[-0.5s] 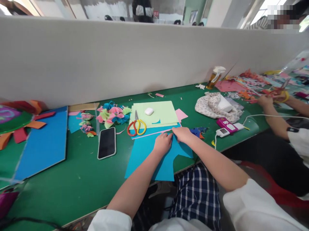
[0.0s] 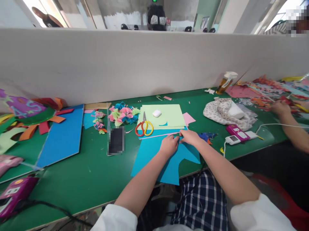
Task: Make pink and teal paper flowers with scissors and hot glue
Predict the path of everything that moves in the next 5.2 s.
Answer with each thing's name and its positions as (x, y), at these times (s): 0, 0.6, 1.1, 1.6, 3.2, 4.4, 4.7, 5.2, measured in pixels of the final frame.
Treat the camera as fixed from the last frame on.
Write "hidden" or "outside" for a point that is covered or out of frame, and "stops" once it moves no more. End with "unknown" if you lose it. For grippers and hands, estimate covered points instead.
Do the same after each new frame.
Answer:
small teal paper piece: (189, 151) (188, 150) (189, 151) (188, 151) (185, 150) (181, 151) (181, 151) (185, 154)

